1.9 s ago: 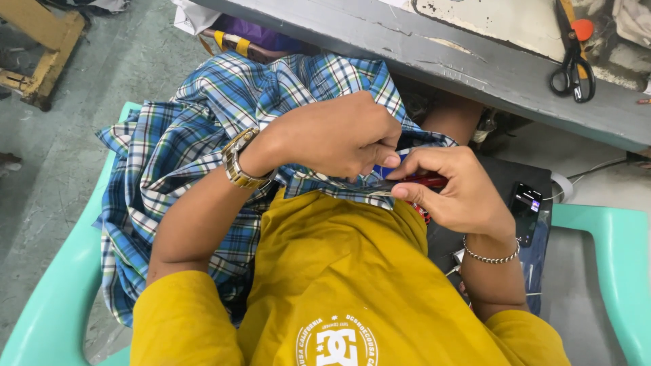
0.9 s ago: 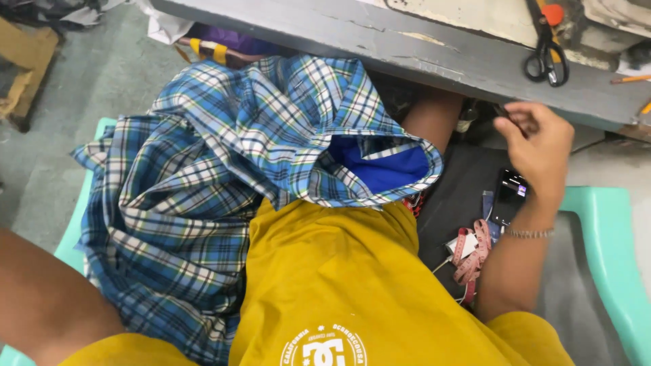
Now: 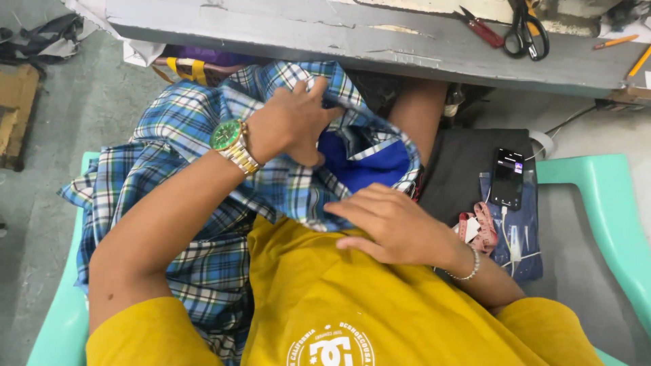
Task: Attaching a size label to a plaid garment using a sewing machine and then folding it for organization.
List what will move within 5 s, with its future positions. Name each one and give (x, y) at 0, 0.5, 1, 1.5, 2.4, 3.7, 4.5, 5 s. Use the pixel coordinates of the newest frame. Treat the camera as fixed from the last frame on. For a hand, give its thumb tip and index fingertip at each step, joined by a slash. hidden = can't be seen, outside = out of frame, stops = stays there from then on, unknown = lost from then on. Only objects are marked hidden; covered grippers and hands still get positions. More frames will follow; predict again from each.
blue plaid garment: (244, 183) (266, 183) (269, 173) (266, 187) (244, 171) (252, 172) (230, 178) (106, 242)
left hand: (322, 164)/(338, 114) (300, 145)/(301, 138) (321, 112)/(322, 112) (345, 156)/(334, 141) (344, 157)/(347, 112) (371, 161)/(382, 144) (350, 158)/(350, 141) outside
right hand: (340, 240)/(330, 209) (474, 193)/(448, 206) (408, 184)/(416, 139) (395, 158)/(396, 157) (415, 131)/(409, 140) (419, 128)/(418, 129) (432, 138)/(433, 118) (328, 91)/(339, 66)

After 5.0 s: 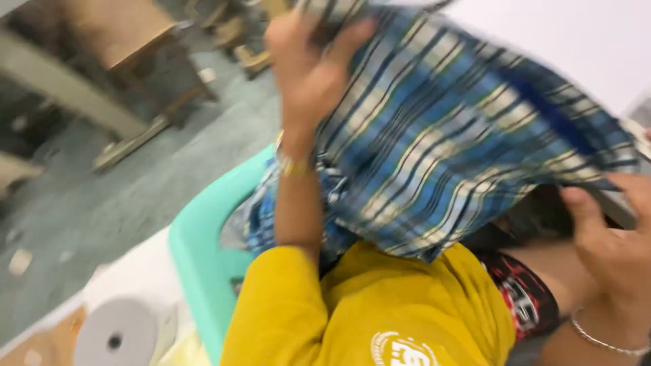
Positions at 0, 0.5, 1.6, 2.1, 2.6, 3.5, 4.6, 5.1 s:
blue plaid garment: (417, 142) (433, 135) (438, 198) (398, 187) (373, 179) (437, 190) (474, 184) (474, 184)
right hand: (571, 190)/(602, 182) (597, 193)/(625, 196) (567, 331)/outside (559, 334)/outside outside outside outside outside

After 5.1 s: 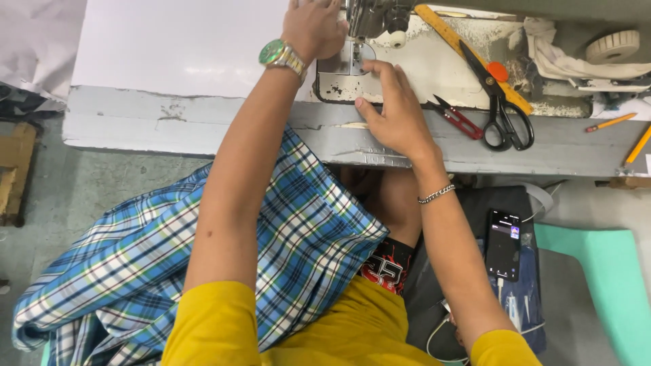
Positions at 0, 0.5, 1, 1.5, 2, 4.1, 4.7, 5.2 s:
blue plaid garment: (259, 254) (259, 254) (192, 300) outside outside (181, 332) outside outside
left hand: (347, 18)/outside (266, 5)/outside (271, 168)/(269, 146) (186, 263)/(186, 252) outside/(119, 356) outside outside (183, 325)/(178, 330)
right hand: (359, 101)/(363, 68) (373, 140)/(379, 102) (373, 152)/(381, 117) (341, 243)/(323, 194) (347, 306)/(320, 207) (398, 161)/(416, 148) (250, 295)/(272, 261) outside

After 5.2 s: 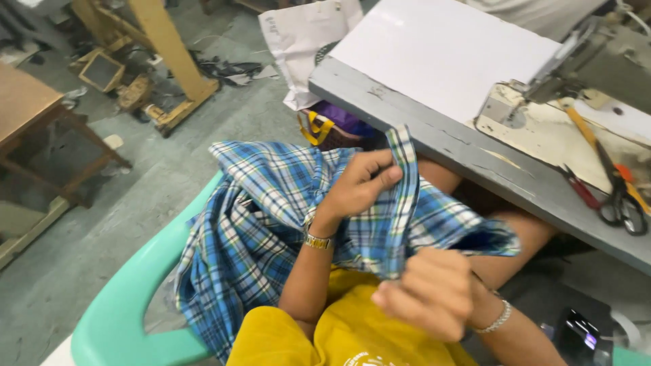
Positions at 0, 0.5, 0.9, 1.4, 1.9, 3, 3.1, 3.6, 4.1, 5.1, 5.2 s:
blue plaid garment: (300, 219) (310, 217) (313, 215) (308, 204) (318, 203) (324, 206) (325, 206) (343, 203) stops
left hand: (402, 170)/(379, 182) (441, 243)/(484, 256) (404, 214)/(432, 219) (391, 187)/(387, 193) (436, 222)/(428, 222) (448, 248)/(434, 242) (450, 251)/(437, 243) (458, 269)/(464, 272) (479, 262)/(465, 251) (483, 272)/(473, 261) (478, 275)/(470, 266)
right hand: (377, 291)/(388, 288) (348, 343)/(361, 324) (358, 337)/(384, 336) (446, 241)/(469, 232) (458, 244)/(472, 232) (472, 258)/(487, 250) (475, 248)/(485, 244) (533, 214)/(529, 223) (511, 243)/(525, 236) (498, 265)/(507, 263) (489, 264)/(502, 258)

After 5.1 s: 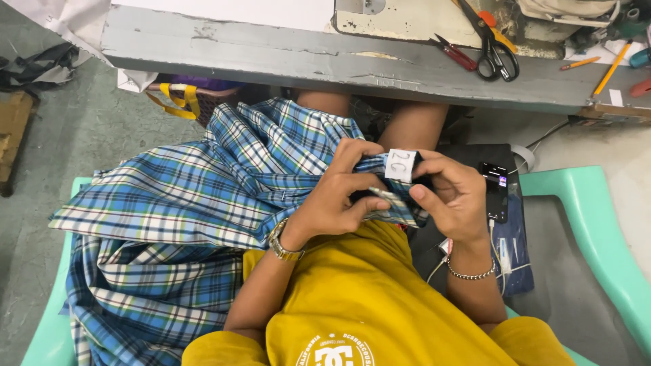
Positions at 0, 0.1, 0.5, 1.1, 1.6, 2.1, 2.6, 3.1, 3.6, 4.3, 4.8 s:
blue plaid garment: (219, 208) (220, 208) (220, 211) (197, 222) (158, 262) (159, 253) (167, 238) (159, 254) (180, 238) (146, 273) (142, 232)
left hand: (395, 202)/(382, 194) (390, 208)/(381, 202) (381, 200)/(370, 200) (353, 195)/(330, 188) (290, 175)/(287, 156) (130, 110)/(133, 62) (214, 135)/(224, 101) (242, 136)/(245, 108) (245, 176)/(236, 151) (28, 219)/(56, 177) outside
right hand: (405, 189)/(413, 180) (396, 192)/(407, 178) (402, 186)/(418, 200) (381, 195)/(388, 209) (326, 181)/(321, 177) (320, 182)/(329, 157) (347, 208)/(359, 169) (422, 227)/(400, 186) (371, 154)/(355, 140) (344, 144)/(340, 111) (355, 216)/(373, 168)

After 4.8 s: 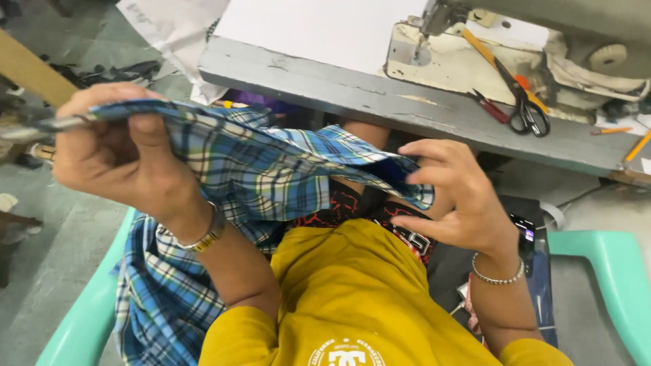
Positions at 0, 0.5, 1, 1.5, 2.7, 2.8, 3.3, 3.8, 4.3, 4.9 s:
blue plaid garment: (239, 188) (283, 152) (281, 163) (261, 156) (263, 189) (273, 192) (257, 200) (269, 193) (270, 192) (306, 182)
right hand: (391, 221)/(414, 179) (451, 188)/(469, 190) (431, 213)/(442, 153) (423, 174)/(401, 168) (442, 154)/(431, 157) (448, 168)/(432, 152) (420, 156)/(428, 154) (411, 161)/(420, 154) (432, 171)/(434, 164) (402, 249)/(410, 221)

